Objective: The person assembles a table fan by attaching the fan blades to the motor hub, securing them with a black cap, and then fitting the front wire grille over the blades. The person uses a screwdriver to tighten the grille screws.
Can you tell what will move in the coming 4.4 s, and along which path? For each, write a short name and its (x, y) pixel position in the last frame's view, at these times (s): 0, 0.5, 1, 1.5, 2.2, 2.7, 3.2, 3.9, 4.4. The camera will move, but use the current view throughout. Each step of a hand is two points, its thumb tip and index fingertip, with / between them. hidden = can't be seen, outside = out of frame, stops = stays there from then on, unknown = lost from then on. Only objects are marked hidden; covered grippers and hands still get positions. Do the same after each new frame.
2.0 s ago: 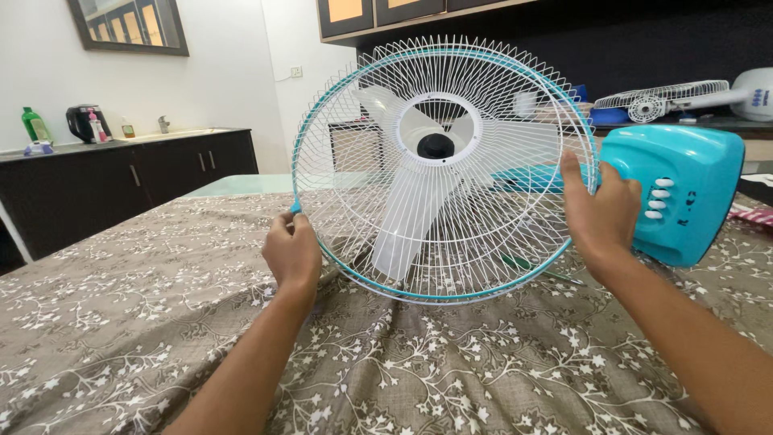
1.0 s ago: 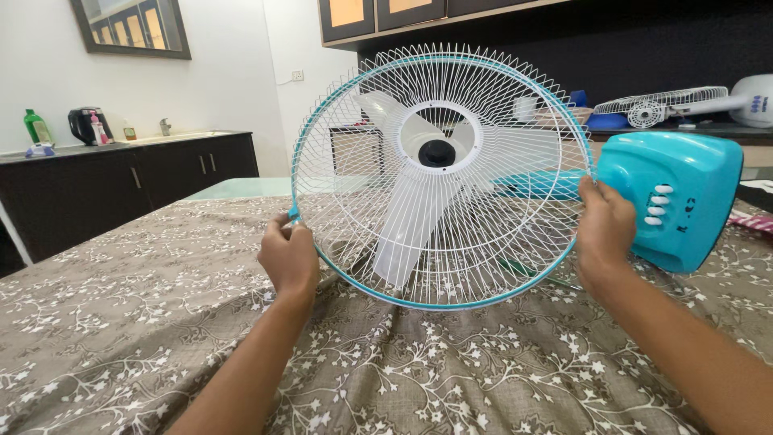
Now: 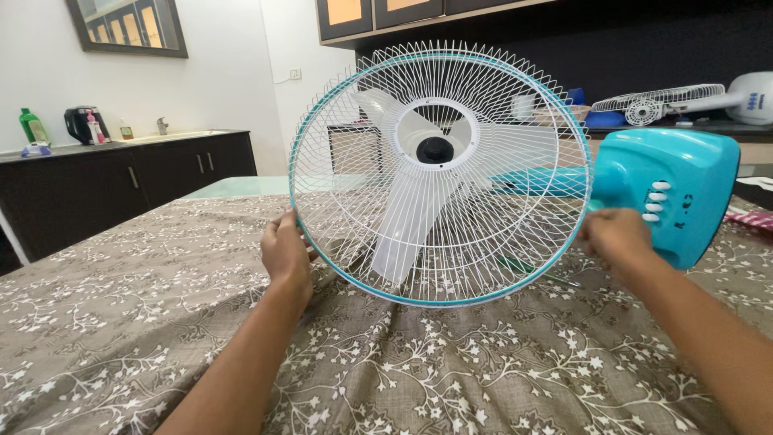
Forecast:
green-handled screwdriver: (522, 267) (544, 241) (572, 208) (608, 167) (603, 160) (599, 119) (600, 184) (619, 189) (607, 177)
left hand: (290, 212)/(301, 220) (286, 207)/(273, 188) (292, 211)/(290, 200) (299, 238)/(294, 226) (331, 254)/(327, 258) (352, 286)/(365, 284) (359, 280)/(364, 286) (326, 241)/(317, 255) (310, 166)/(290, 166)
right hand: (579, 218)/(576, 229) (556, 248)/(564, 252) (601, 175)/(590, 197) (589, 162)/(585, 170) (577, 146)/(595, 154) (600, 117)/(602, 120) (590, 184)/(597, 182) (594, 179)/(608, 193) (563, 190)/(608, 168)

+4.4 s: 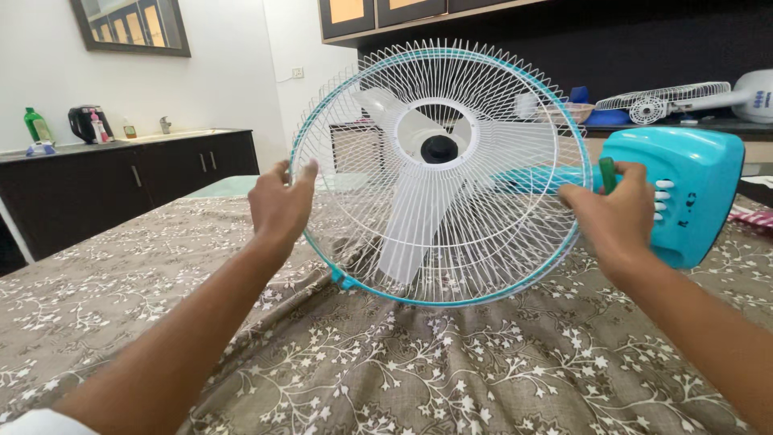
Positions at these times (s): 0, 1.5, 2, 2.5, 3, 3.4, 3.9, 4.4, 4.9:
green-handled screwdriver: (609, 178) (557, 225) (571, 204) (576, 197) (557, 222) (555, 223) (553, 224) (573, 192) (568, 207)
left hand: (312, 166)/(292, 167) (401, 215)/(365, 135) (386, 205)/(393, 141) (364, 194)/(394, 138) (355, 163)/(338, 156) (381, 173)/(350, 157) (441, 232)/(368, 147) (402, 212)/(376, 126) (365, 174)/(370, 147)
right hand: (565, 190)/(610, 169) (514, 233)/(557, 247) (523, 202)/(567, 209) (521, 208)/(563, 173) (507, 220)/(547, 225) (503, 220)/(544, 228) (500, 222)/(530, 225) (513, 211)/(564, 164) (510, 214)/(543, 185)

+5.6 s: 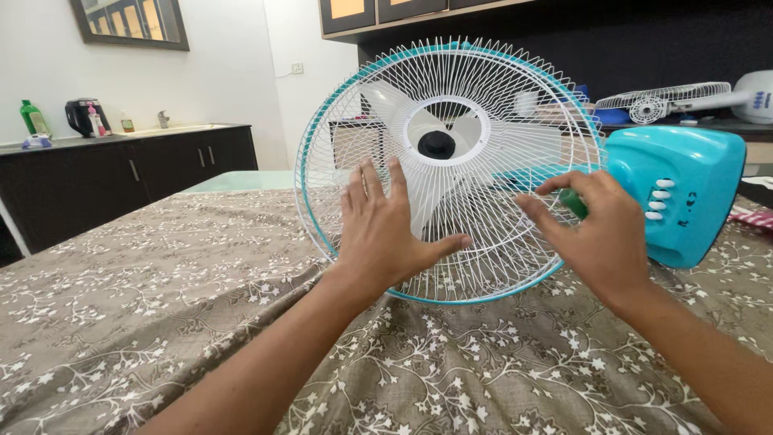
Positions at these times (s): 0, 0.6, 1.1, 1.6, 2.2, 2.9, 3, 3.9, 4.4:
white wire front grille with teal rim: (452, 170) (446, 166) (447, 166) (446, 165) (443, 161) (438, 168) (438, 168) (435, 169) (430, 158)
green-handled screwdriver: (576, 204) (580, 195) (595, 197) (601, 195) (571, 218) (615, 197) (667, 148) (608, 139) (592, 177)
left hand: (466, 246)/(388, 166) (424, 224)/(392, 146) (384, 208)/(407, 142) (363, 189)/(401, 138) (354, 151)/(356, 147) (410, 215)/(362, 166) (409, 215)/(364, 167) (296, 205)/(309, 217) (291, 207)/(302, 212)
right hand: (516, 209)/(548, 192) (521, 210)/(567, 156) (529, 203)/(560, 183) (537, 202)/(585, 198) (516, 221)/(555, 256) (571, 175)/(587, 202) (641, 142)/(628, 166) (599, 143)/(592, 160) (564, 170)/(579, 149)

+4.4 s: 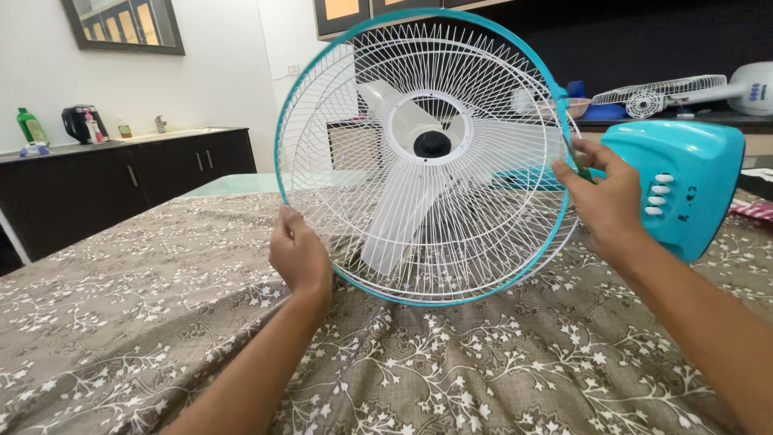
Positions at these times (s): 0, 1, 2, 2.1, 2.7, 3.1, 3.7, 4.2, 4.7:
white wire front grille with teal rim: (424, 157) (434, 170) (435, 172) (436, 171) (438, 170) (437, 170) (441, 172) (445, 182) (446, 183)
green-handled screwdriver: (585, 173) (624, 174) (621, 165) (630, 161) (635, 150) (646, 160) (643, 174) (624, 226) hidden
left hand: (285, 208)/(297, 214) (288, 217)/(288, 204) (289, 218)/(291, 210) (290, 216)/(290, 208) (291, 216)/(291, 207) stops
right hand: (556, 166)/(571, 146) (592, 166)/(580, 160) (588, 173)/(587, 166) (587, 169)/(584, 166) (593, 175)/(593, 174) (595, 174)/(588, 177) (592, 176)/(587, 184) (603, 191)/(606, 217) (598, 188)/(588, 201)

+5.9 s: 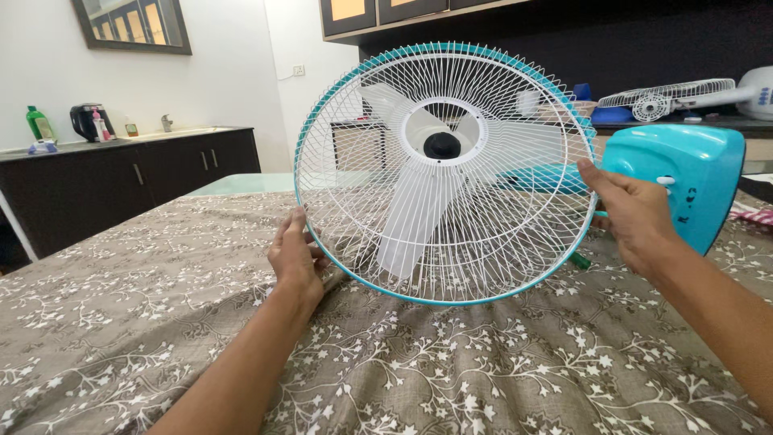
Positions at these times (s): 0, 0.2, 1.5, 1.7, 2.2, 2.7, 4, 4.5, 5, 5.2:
left hand: (298, 213)/(300, 215) (296, 209)/(305, 217) (293, 155)/(304, 175) (294, 148)/(304, 174) (302, 128)/(309, 144) (302, 124)/(304, 143) (302, 128)/(307, 146) (296, 132)/(306, 141) (304, 131)/(305, 140) (298, 134)/(303, 141)
right hand: (590, 164)/(577, 179) (583, 168)/(573, 182) (587, 163)/(576, 177) (586, 163)/(576, 177) (586, 164)/(575, 175) (588, 160)/(574, 171) (596, 180)/(578, 166) stops

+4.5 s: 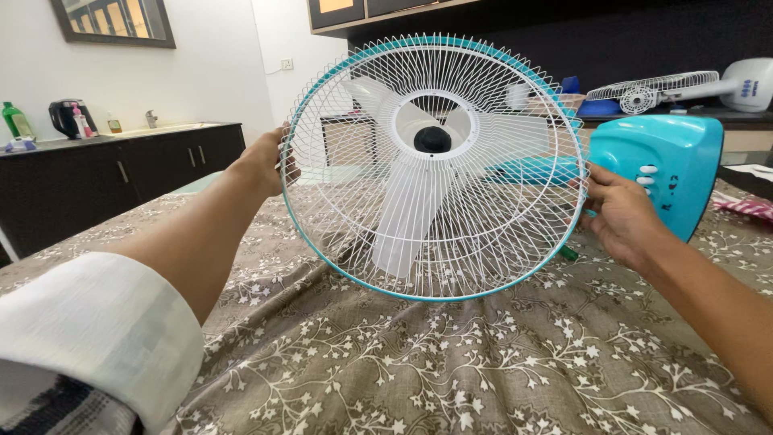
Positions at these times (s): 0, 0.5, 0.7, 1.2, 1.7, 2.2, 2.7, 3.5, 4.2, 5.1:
left hand: (283, 127)/(295, 136) (292, 127)/(292, 136) (285, 129)/(291, 136) (282, 133)/(286, 136) (289, 119)/(293, 138) (287, 116)/(296, 138) (290, 116)/(295, 139) (288, 115)/(293, 139) (284, 121)/(295, 135) (281, 202)/(294, 207)
right hand: (586, 178)/(568, 164) (586, 178)/(569, 165) (586, 180)/(569, 164) (582, 176)/(566, 161) (584, 178)/(565, 162) (587, 179)/(572, 162) (585, 181)/(571, 162) (591, 158)/(571, 170) (573, 159)/(566, 176) (586, 152)/(584, 184)

